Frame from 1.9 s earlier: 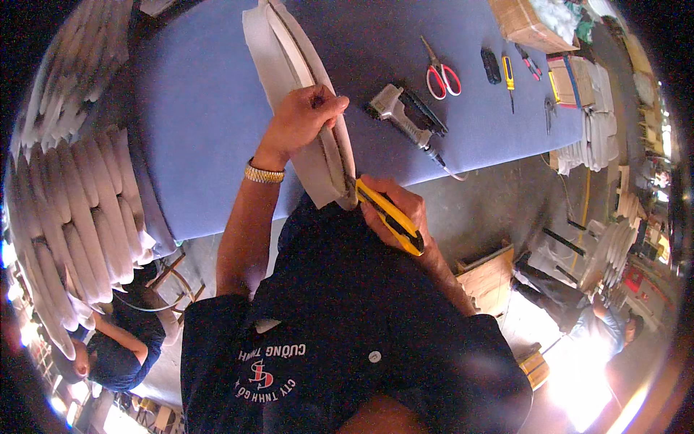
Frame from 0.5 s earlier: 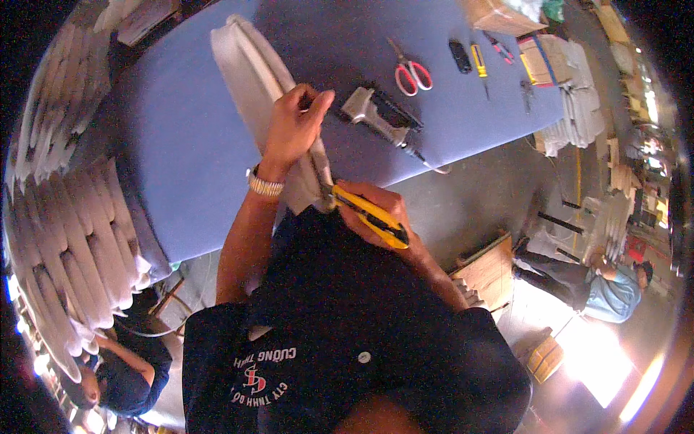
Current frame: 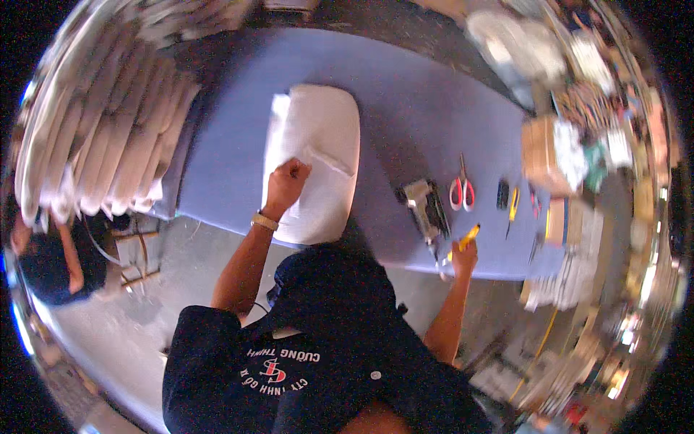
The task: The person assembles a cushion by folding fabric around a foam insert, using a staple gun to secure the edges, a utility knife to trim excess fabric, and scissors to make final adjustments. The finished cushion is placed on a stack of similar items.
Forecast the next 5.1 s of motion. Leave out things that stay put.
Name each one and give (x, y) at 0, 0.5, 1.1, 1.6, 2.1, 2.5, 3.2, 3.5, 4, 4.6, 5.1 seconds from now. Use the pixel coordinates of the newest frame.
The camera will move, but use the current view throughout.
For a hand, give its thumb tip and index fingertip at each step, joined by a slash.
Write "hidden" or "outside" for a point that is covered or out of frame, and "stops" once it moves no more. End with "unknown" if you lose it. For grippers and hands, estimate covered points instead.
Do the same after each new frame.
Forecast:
beige fabric-covered cushion: (314, 161) (314, 161) (314, 161) (314, 161) (314, 161) (314, 161) (314, 161) (313, 160) (329, 153) (373, 230) (386, 215)
yellow utility knife: (464, 241) (467, 219) stops
strip of beige fabric: (329, 161) (365, 195) (372, 208) (428, 236) (375, 245) (318, 278) hidden hidden hidden hidden hidden
left hand: (309, 166)/(302, 174) (369, 226)/(368, 221) (366, 233)/(366, 223) (433, 243)/(425, 241) (355, 254)/(353, 255) (309, 275)/(307, 275) (257, 244)/(270, 247) (279, 227)/(280, 223) (340, 219)/(326, 223) (345, 317)/(332, 289) (426, 217)/(430, 194)
right hand: (453, 241)/(462, 238) (389, 215)/(385, 183) (368, 207)/(361, 206) (435, 242)/(427, 244) (422, 244)/(415, 239) (402, 242)/(395, 233) (408, 215)/(409, 207) (417, 206)/(423, 197) (405, 201)/(405, 193) (421, 155)/(405, 150) (442, 166)/(417, 166)

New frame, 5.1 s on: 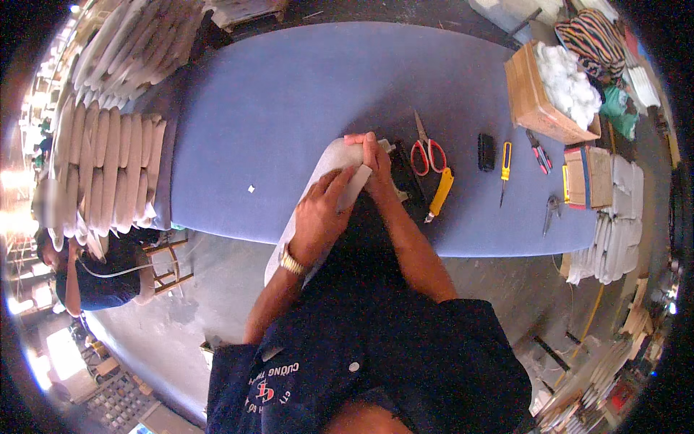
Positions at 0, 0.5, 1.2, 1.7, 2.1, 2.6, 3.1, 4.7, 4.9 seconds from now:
beige fabric-covered cushion: (320, 201) (335, 210) (310, 203) (318, 194) (337, 194) (337, 212) (333, 207) (337, 209) (331, 213)
left hand: (351, 198)/(348, 171) (350, 161)/(347, 158) (325, 154)/(325, 135) (329, 136)/(328, 127) (340, 137)/(338, 127) (350, 139)/(347, 129) (349, 139)/(345, 127) (362, 137)/(356, 125) (355, 135)/(347, 122)
right hand: (369, 136)/(349, 142) (372, 166)/(367, 145) (339, 134)/(335, 118) (343, 126)/(337, 115) (354, 125)/(348, 115) (366, 124)/(359, 113) (363, 123)/(358, 114) (366, 123)/(369, 120) (358, 123)/(362, 118)

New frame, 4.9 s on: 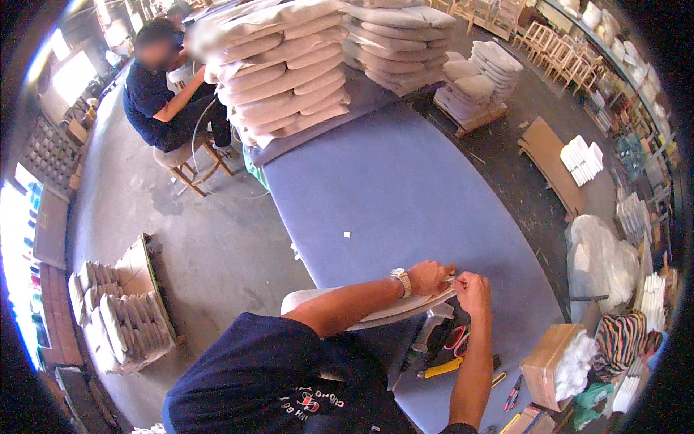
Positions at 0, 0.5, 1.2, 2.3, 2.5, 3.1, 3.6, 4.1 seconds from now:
beige fabric-covered cushion: (369, 307) (384, 317) (379, 324) (366, 269) (365, 254) (358, 261) (361, 263) (364, 276)
left hand: (446, 288)/(449, 274) (442, 293)/(447, 282) (446, 298)/(448, 289) (280, 226)/(307, 241) (282, 209)/(306, 225) (285, 217)/(307, 235) (280, 222)/(303, 237) (275, 237)/(297, 251)
right hand: (455, 282)/(459, 282) (453, 290)/(458, 288) (457, 293)/(462, 287) (459, 277)/(465, 281) (448, 274)/(458, 265) (312, 241)/(313, 230) (303, 245)/(309, 237) (304, 265)/(307, 259)

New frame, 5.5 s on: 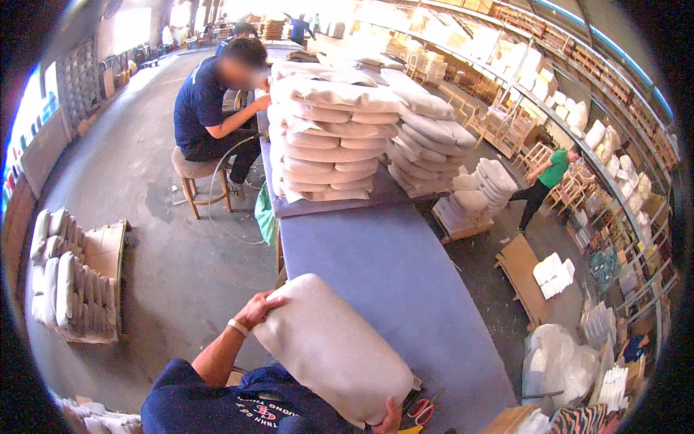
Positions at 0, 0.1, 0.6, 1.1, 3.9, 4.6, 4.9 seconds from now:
beige fabric-covered cushion: (334, 347) (336, 340) (470, 135) (388, 28) (373, 87) stops
left hand: (287, 299)/(287, 297) (294, 286)/(299, 278) (304, 281)/(305, 273) (192, 304)/(190, 306) (261, 297)/(262, 298) (418, 130)/(417, 124) (414, 103)/(398, 105)
right hand: (383, 390)/(377, 386) (382, 387)/(375, 383) (461, 261)/(458, 232) (445, 73)/(449, 74) unknown

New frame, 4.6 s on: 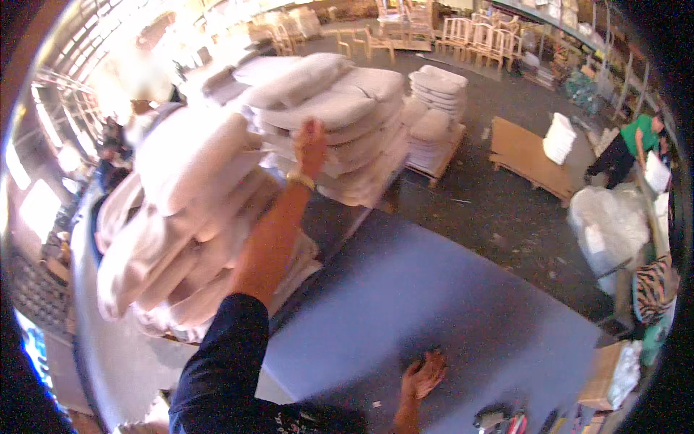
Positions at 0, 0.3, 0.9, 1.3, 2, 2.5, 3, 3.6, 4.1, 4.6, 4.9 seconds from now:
metal staple gun: hidden hidden hidden hidden outside outside outside outside (484, 429) outside outside
red-handled scissors: hidden hidden hidden hidden (515, 431) (515, 431) (515, 431) (514, 418) (535, 432) stops
beige cushion with loose cover: (298, 81) (314, 83) (310, 79) (281, 80) (428, 400) (450, 397) (441, 385) (415, 427) outside outside outside
left hand: (320, 128)/(313, 121) (294, 92)/(278, 108) (305, 84)/(293, 90) (326, 78)/(313, 93) (423, 322)/(441, 302) (472, 311)/(476, 289) (458, 301)/(462, 277) (423, 337)/(418, 314) (355, 354)/(341, 335) (382, 409)/(360, 376) outside
right hand: (420, 360)/(429, 352) (428, 373)/(437, 364) (425, 374)/(434, 366) (426, 362)/(436, 353) (427, 432)/(431, 427) outside outside (506, 423)/(515, 416) (482, 426)/(488, 418) (536, 399)/(543, 392) outside/(511, 426)

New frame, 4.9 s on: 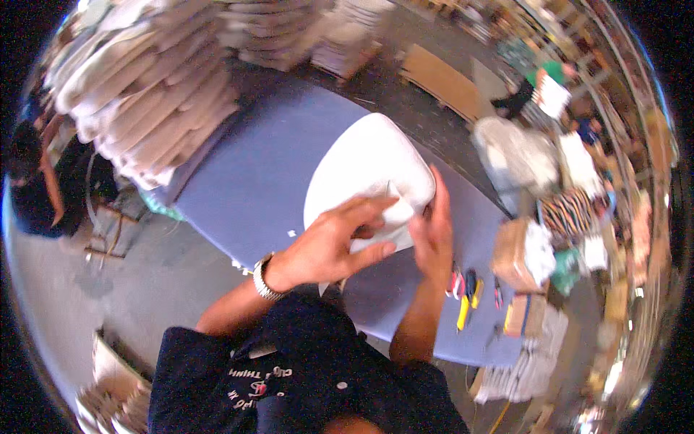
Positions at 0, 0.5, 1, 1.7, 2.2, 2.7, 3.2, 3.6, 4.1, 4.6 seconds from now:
beige cushion with loose cover: (367, 184) (353, 222) (362, 264) (426, 264) (430, 237) (418, 236) (396, 256) (354, 250) (313, 253) (312, 246)
left hand: (392, 250)/(395, 202) (296, 220)/(299, 183) (331, 263)/(328, 232) (422, 265)/(407, 230) (380, 261)/(360, 240) (337, 265)/(321, 240) (376, 213)/(364, 188) (340, 200)/(332, 190) (268, 169)/(281, 186) (279, 208)/(289, 214)
right hand: (414, 209)/(428, 173) (402, 233)/(426, 200) (395, 287)/(404, 247) (447, 241)/(459, 217) (478, 194)/(467, 198) (470, 220)/(475, 203) (421, 261)/(423, 214) (351, 255)/(363, 214) (340, 262)/(335, 236) (340, 236)/(338, 229)

